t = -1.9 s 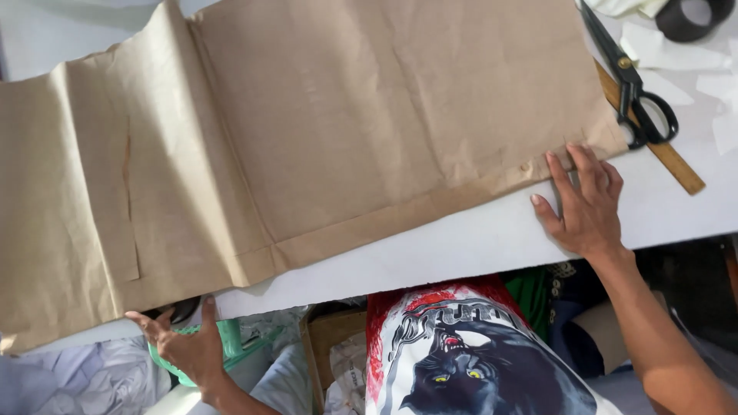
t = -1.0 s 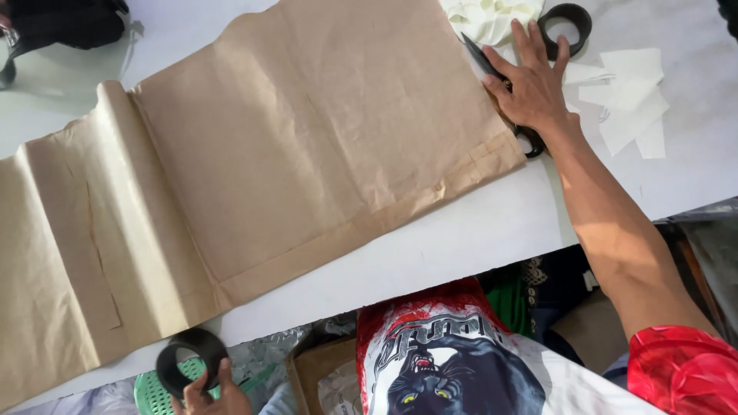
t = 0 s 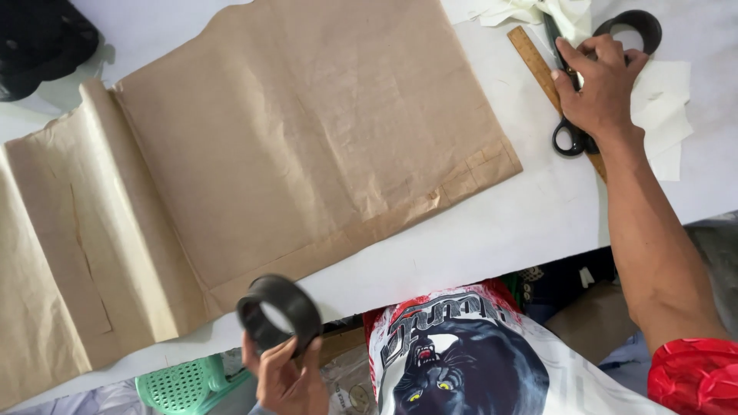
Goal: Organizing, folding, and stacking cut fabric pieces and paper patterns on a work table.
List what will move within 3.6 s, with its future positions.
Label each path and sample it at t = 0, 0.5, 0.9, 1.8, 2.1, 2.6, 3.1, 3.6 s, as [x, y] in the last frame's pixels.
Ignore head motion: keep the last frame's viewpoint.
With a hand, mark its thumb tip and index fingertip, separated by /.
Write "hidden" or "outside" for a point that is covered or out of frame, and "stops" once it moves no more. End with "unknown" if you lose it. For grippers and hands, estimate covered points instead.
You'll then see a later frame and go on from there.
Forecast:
large black ring weight: [279, 316] [513, 228] [589, 189] [594, 175] [634, 140] outside [735, 21] [702, 37]
small black ring weight: [631, 37] [686, 49] [722, 23] stops
black tailor scissors: [567, 83] [612, 90] stops
wooden ruler: [556, 101] [605, 114] stops
long cream fabric strip: [542, 12] [575, 4] outside outside outside outside outside outside
flat white fabric scraps: [660, 115] [710, 129] outside stops
left hand: [316, 341]/[299, 346] [517, 268]/[504, 257] [593, 230]/[581, 222] [598, 212]/[589, 205] [633, 183]/[622, 172] outside/[737, 24] [706, 66]/[718, 51] [684, 78]/[685, 65]
right hand: [556, 73]/[555, 45] [594, 80]/[617, 46] [661, 52]/[664, 17] unknown

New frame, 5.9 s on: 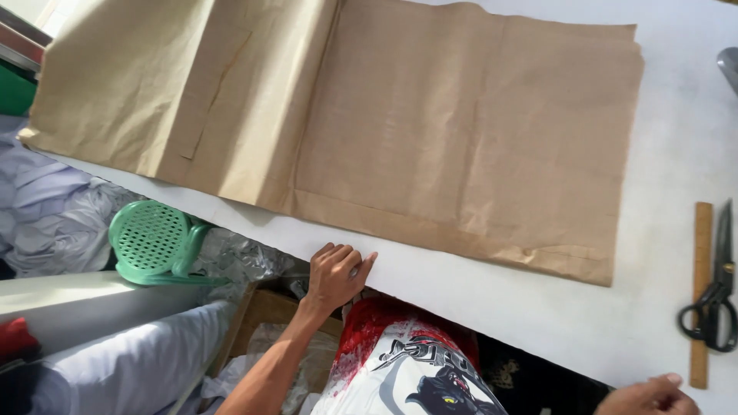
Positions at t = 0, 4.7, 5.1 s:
left hand: [376, 252]/[356, 270] [365, 231]/[350, 254] [365, 232]/[350, 255]
right hand: [663, 369]/[640, 385] [651, 327]/[633, 342] [649, 329]/[631, 343]

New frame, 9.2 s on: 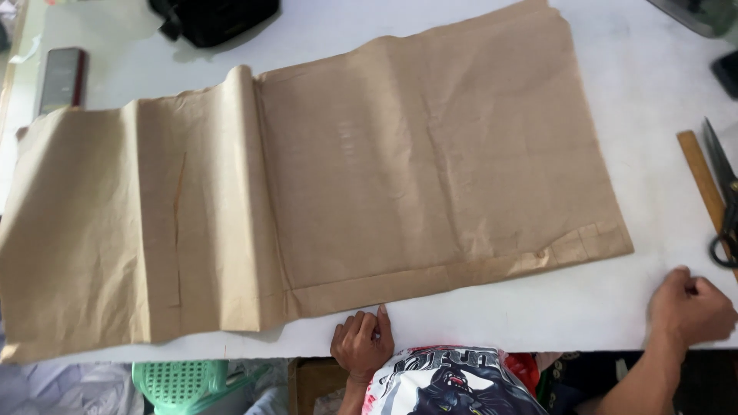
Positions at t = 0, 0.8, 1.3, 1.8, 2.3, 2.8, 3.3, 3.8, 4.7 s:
right hand: [687, 273]/[683, 289] [684, 275]/[669, 296] [678, 266]/[669, 296] [720, 321]/[728, 302] [686, 318]/[675, 300] [682, 311]/[670, 292] [678, 311]/[665, 291] stops

